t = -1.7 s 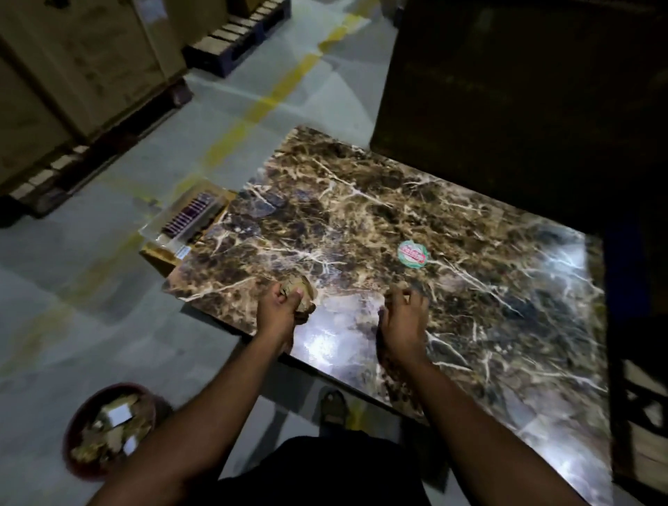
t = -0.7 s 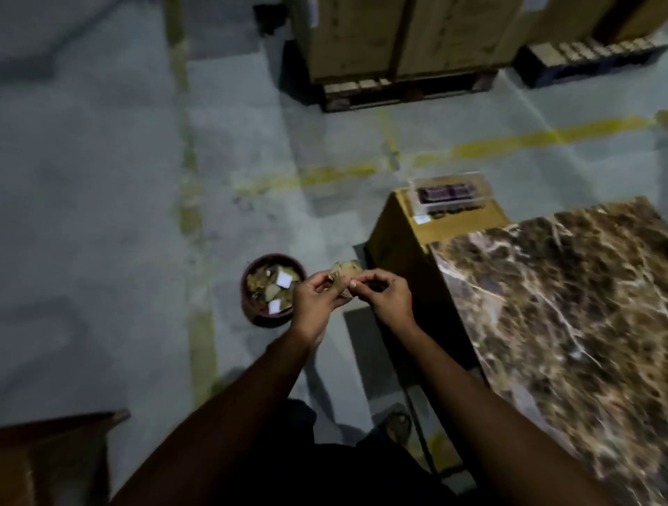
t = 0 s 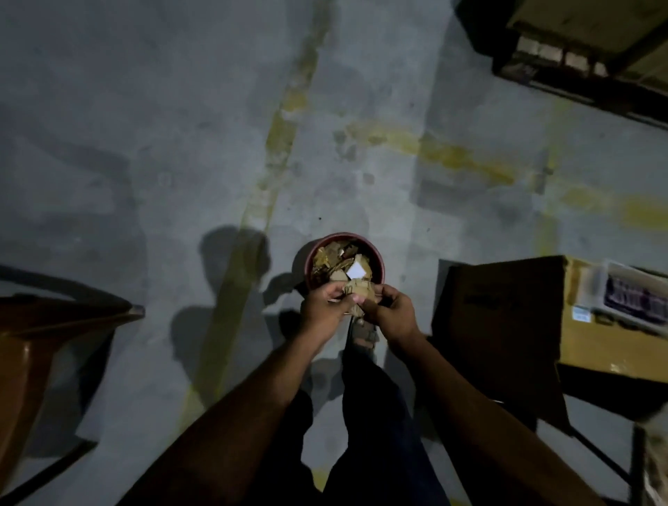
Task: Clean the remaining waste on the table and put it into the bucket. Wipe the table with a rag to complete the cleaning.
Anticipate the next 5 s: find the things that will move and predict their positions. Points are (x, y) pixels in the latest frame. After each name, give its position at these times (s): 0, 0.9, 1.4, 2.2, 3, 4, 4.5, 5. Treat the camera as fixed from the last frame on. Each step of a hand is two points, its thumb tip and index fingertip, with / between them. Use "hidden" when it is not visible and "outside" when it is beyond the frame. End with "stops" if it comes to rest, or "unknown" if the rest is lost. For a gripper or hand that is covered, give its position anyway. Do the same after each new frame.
bunch of brown cardboard scraps: (358, 292) (350, 262) hidden hidden hidden hidden hidden hidden
purple and white checkered rag: (637, 299) (637, 299) (637, 299) (637, 299) (637, 299) (652, 305) outside outside
left hand: (357, 296)/(353, 285) (339, 283)/(335, 274) (365, 314)/(365, 273) outside outside (652, 321)/(633, 308) outside outside
right hand: (355, 298)/(362, 295) (369, 283)/(367, 276) (396, 327)/(397, 291) outside outside outside outside outside

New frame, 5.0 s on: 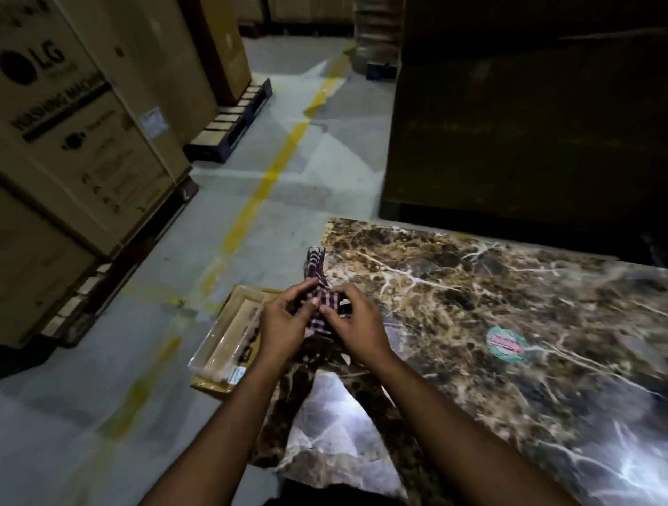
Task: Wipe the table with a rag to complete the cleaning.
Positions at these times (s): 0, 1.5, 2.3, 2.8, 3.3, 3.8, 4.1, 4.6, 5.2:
purple and white checkered rag: (322, 294) (372, 307) (356, 308) (357, 285) (363, 273) (351, 241) (364, 244) (358, 243) (329, 269)
left hand: (315, 299)/(315, 279) (366, 287)/(370, 284) (333, 286)/(336, 281) (328, 289)/(322, 273) (333, 286)/(329, 266) (337, 296)/(330, 272) (338, 295)/(330, 272) (334, 306)/(326, 284) (329, 330)/(321, 306)
right hand: (324, 305)/(331, 296) (383, 263)/(381, 261) (372, 299)/(374, 288) (380, 290)/(384, 279) (344, 271)/(353, 254) (332, 239)/(338, 223) (344, 242)/(352, 224) (337, 241)/(345, 225) (306, 270)/(309, 251)

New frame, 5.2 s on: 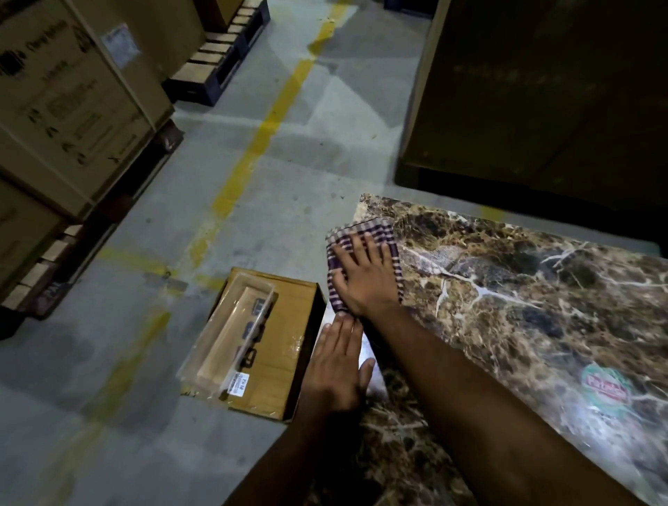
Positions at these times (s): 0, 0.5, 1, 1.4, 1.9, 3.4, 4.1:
purple and white checkered rag: (364, 266) (368, 300) (371, 344) (350, 374) (369, 458) (360, 472) (413, 379)
left hand: (369, 356)/(357, 321) (358, 398)/(347, 359) (354, 430)/(337, 386) (342, 491)/(332, 438) outside/(311, 497) outside/(307, 450) (354, 414)/(349, 370)
right hand: (336, 269)/(339, 240) (345, 309)/(342, 277) (348, 356)/(343, 320) (323, 387)/(319, 350) (338, 466)/(340, 414) (325, 472)/(334, 423) (380, 378)/(387, 341)

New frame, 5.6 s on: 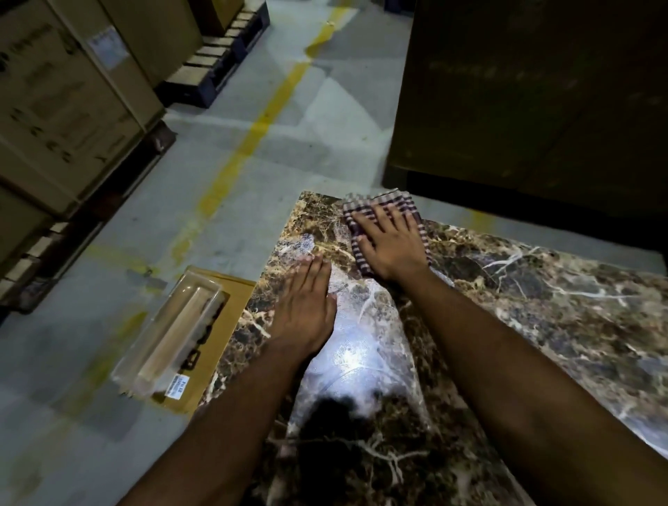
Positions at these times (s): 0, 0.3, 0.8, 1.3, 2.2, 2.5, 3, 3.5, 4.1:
purple and white checkered rag: (386, 233) (397, 259) (446, 278) (435, 313) (389, 424) (406, 472) outside outside (472, 486)
left hand: (333, 289)/(325, 255) (349, 289)/(343, 256) (371, 316)/(368, 282) (367, 353)/(362, 313) (334, 448)/(335, 396) (312, 489)/(316, 431) outside/(302, 482) outside/(319, 489) (391, 478)/(387, 421)
right hand: (360, 235)/(361, 211) (372, 264)/(369, 238) (419, 277)/(419, 250) (405, 308)/(412, 277) (354, 417)/(364, 373) (370, 459)/(386, 412) outside/(323, 493) outside (429, 472)/(441, 423)

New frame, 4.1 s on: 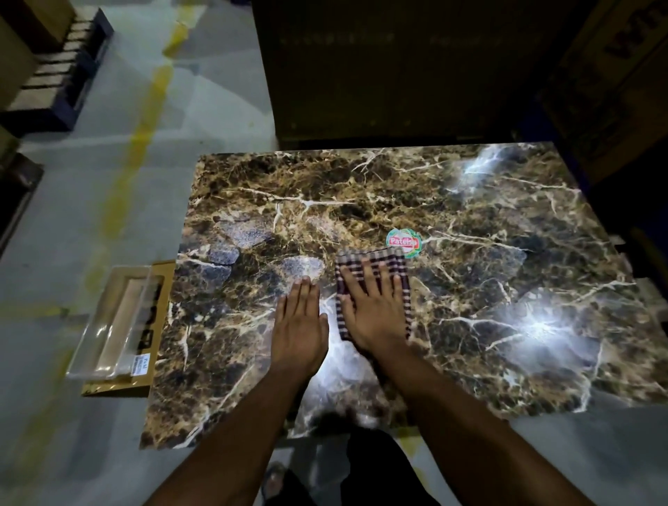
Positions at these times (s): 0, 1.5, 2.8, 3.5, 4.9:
purple and white checkered rag: (374, 294) (373, 175) (424, 203) (435, 255) (497, 365)
left hand: (322, 310)/(311, 281) (345, 202)/(336, 180) (389, 207)/(382, 187) (397, 272)/(388, 245) (405, 383)/(413, 344)
right hand: (346, 297)/(346, 269) (354, 178)/(349, 160) (405, 208)/(398, 187) (410, 257)/(409, 232) (469, 366)/(465, 331)

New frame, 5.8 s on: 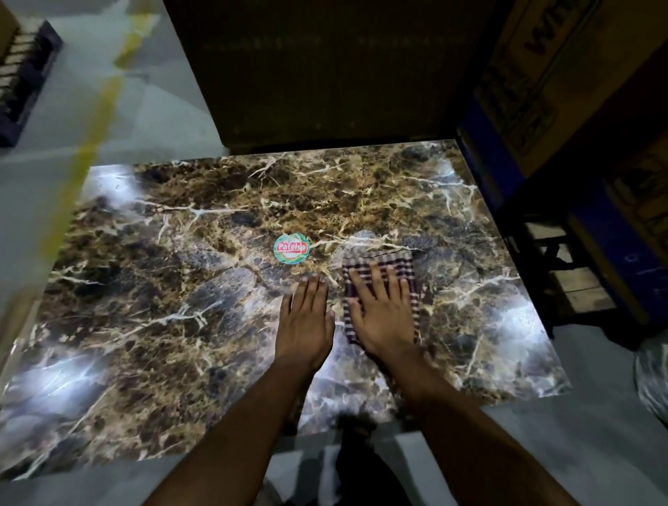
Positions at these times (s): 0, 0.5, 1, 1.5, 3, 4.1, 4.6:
purple and white checkered rag: (381, 297) (361, 265) (369, 209) (353, 172) (420, 238) (457, 353) (466, 349)
left hand: (330, 310)/(322, 281) (321, 260)/(312, 238) (322, 220)/(314, 199) (327, 193)/(319, 175) (378, 270)/(371, 244) (399, 365)/(389, 332) (418, 365)/(413, 329)
right hand: (354, 300)/(355, 270) (341, 270)/(332, 247) (352, 209)/(352, 188) (335, 172)/(335, 152) (398, 239)/(401, 214) (436, 353)/(438, 318) (445, 348)/(444, 312)

